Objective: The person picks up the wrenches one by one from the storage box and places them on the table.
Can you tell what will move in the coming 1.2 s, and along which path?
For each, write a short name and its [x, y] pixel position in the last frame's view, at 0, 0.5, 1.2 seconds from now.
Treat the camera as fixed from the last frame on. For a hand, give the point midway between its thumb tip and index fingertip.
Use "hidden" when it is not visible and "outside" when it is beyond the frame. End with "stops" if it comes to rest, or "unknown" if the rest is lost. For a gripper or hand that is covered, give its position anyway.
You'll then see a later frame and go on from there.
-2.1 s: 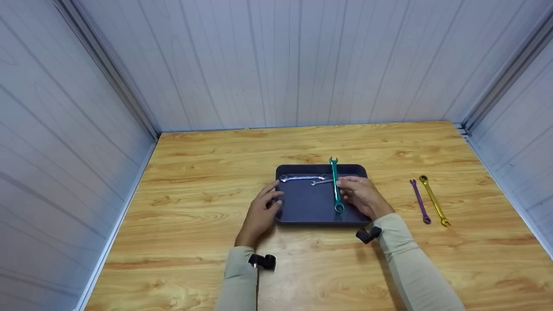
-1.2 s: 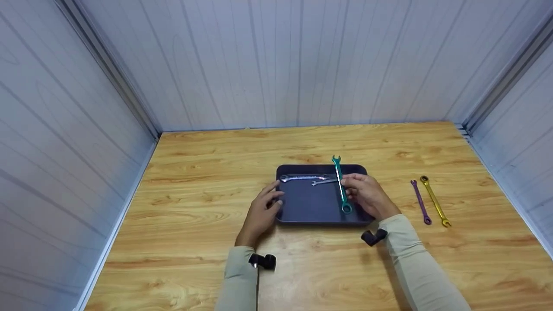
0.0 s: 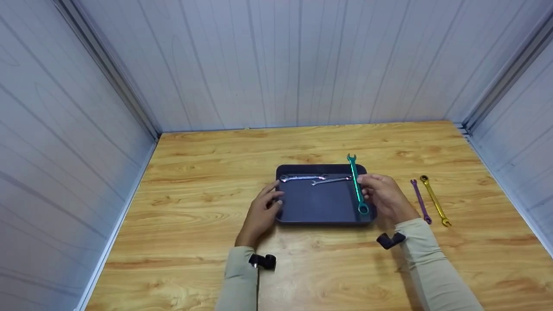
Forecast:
green wrench: [357, 184] [366, 183] [380, 184]
right hand: [355, 178] [365, 178] [379, 181]

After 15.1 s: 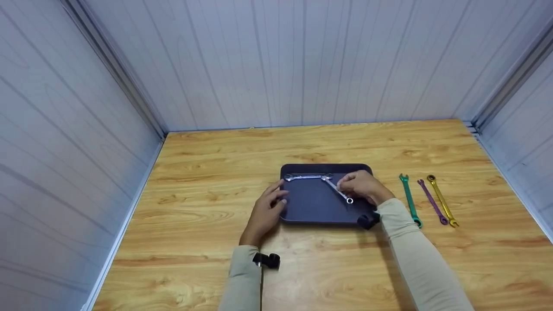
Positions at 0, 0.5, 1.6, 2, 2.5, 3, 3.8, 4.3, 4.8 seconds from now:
small silver wrench: [337, 189] [338, 188] [344, 185] [349, 184] [352, 184] [353, 183] [363, 183] [372, 183] [380, 186]
right hand: [335, 186] [336, 184] [342, 180] [346, 180] [349, 179] [351, 179] [361, 179] [370, 180] [379, 183]

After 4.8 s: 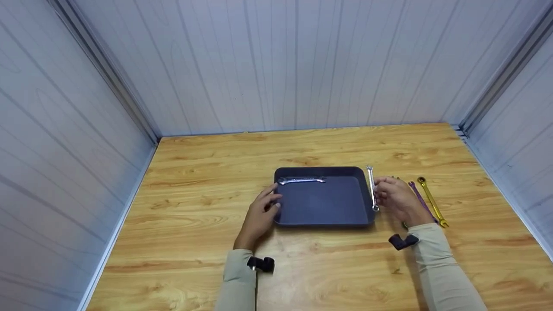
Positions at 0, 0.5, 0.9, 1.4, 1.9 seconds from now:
small silver wrench: [372, 188] [379, 192] [385, 195] [391, 198] [393, 199]
right hand: [371, 186] [378, 189] [384, 193] [389, 195] [391, 194]

